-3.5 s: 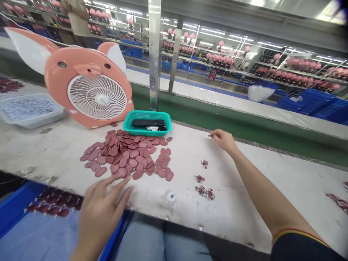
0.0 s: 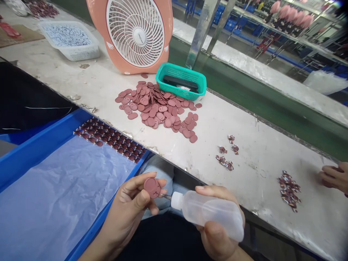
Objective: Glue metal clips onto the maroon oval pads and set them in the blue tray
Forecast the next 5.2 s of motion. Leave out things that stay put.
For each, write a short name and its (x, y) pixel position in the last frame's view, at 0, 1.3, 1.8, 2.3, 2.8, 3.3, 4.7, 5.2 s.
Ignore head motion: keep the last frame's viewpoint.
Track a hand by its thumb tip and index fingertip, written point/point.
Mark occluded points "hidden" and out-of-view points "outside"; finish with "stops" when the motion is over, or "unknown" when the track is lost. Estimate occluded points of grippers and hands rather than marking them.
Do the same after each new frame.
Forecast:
clear plastic glue bottle: (209, 212) (197, 151) (193, 152) stops
maroon oval pad: (152, 188) hidden hidden (161, 180) (163, 194) (159, 193) stops
small metal clip: hidden hidden (233, 162) (233, 166) (174, 189) (165, 191) (162, 200) (161, 196)
right hand: (206, 230)/(199, 191) (185, 159)/(191, 143) (234, 159)/(233, 152) (236, 168)/(227, 161) (175, 190)/(173, 186) (167, 192)/(165, 192) (163, 202)/(163, 198) (163, 199)/(162, 198)

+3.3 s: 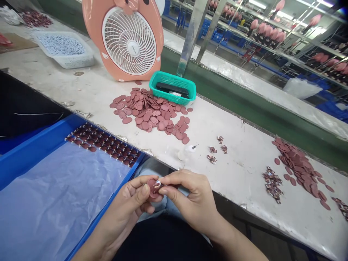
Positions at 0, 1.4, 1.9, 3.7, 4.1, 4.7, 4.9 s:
maroon oval pad: (153, 188) (152, 190) (151, 188) (106, 166) (90, 154) (97, 152) (97, 152)
small metal clip: (158, 186) (155, 194) (155, 192) (109, 168) (94, 154) hidden hidden
left hand: (153, 185)/(158, 180) (154, 190)/(155, 184) (154, 187)/(156, 182) (109, 161)/(109, 165) (94, 151)/(90, 154) (97, 142)/(89, 139) (138, 133)/(137, 125)
right hand: (160, 187)/(158, 186) (157, 197)/(157, 193) (157, 195)/(156, 193) (128, 199)/(125, 193) (194, 172)/(188, 167) (218, 126)/(216, 125) (205, 98)/(207, 97)

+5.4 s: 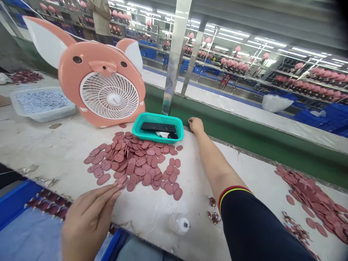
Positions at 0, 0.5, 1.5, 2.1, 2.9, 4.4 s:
clear plastic glue bottle: (178, 223) (178, 223) (178, 223) (178, 223) outside outside
maroon oval pad: (122, 181) (134, 255) outside outside outside outside
left hand: (115, 195)/(120, 187) (126, 256)/(136, 243) unknown
right hand: (187, 121)/(189, 119) (214, 212)/(209, 202) outside (176, 238)/(186, 211) outside unknown

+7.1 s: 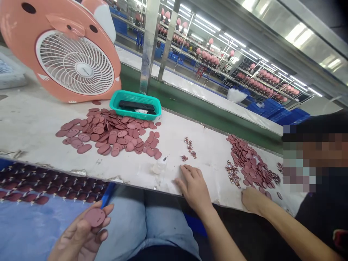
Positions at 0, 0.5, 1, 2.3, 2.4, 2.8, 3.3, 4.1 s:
maroon oval pad: (95, 217) (122, 225) (131, 244) (127, 244) (126, 246) (124, 257) (126, 238) (119, 211)
small metal clip: (178, 181) (170, 196) (140, 234) (132, 254) (132, 256) outside (133, 245) (118, 225)
left hand: (99, 211)/(96, 204) (125, 218)/(126, 213) (123, 241)/(134, 249) (124, 238)/(135, 240) (125, 240)/(134, 243) (128, 255)/(136, 254) (126, 235)/(137, 233) (94, 235)/(117, 215)
right hand: (178, 175)/(181, 165) (175, 203)/(171, 196) (144, 241)/(136, 235) (137, 250)/(128, 254) (137, 253)/(128, 258) outside (138, 245)/(126, 248) (122, 228)/(117, 224)

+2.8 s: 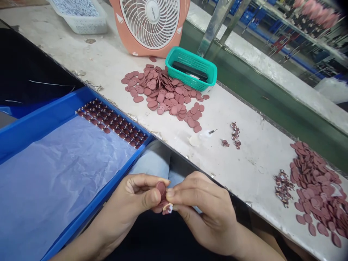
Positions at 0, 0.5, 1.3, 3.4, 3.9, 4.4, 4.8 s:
maroon oval pad: (160, 191) (160, 178) (157, 157) hidden hidden (113, 132) (113, 132)
maroon oval pad: hidden hidden hidden (162, 78) (162, 78) (167, 125) (204, 175)
small metal clip: (167, 209) (166, 183) (159, 166) hidden hidden hidden hidden
left hand: (165, 191)/(169, 195) (164, 176)/(169, 180) (140, 162)/(155, 159) unknown
right hand: (174, 203)/(166, 203) (171, 189)/(164, 185) (161, 169)/(159, 164) (233, 74)/(237, 73) (204, 66)/(205, 65) (243, 105)/(239, 102) (178, 174)/(166, 168)

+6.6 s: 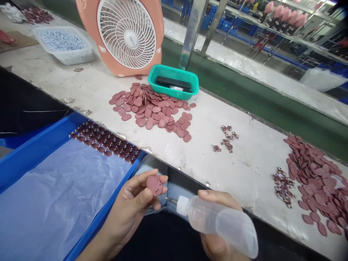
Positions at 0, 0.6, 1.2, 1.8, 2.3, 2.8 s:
clear plastic glue bottle: (219, 223) (207, 214) (208, 213) (211, 210) (208, 175) (195, 147)
left hand: (153, 187)/(154, 173) (152, 188)/(153, 174) (152, 189)/(152, 174) (152, 191)/(152, 175) (144, 179)/(142, 169) unknown
right hand: (214, 244)/(204, 197) (197, 230)/(193, 189) (197, 225)/(193, 190) (200, 223)/(196, 188) (232, 179)/(198, 158) (209, 149)/(215, 137)

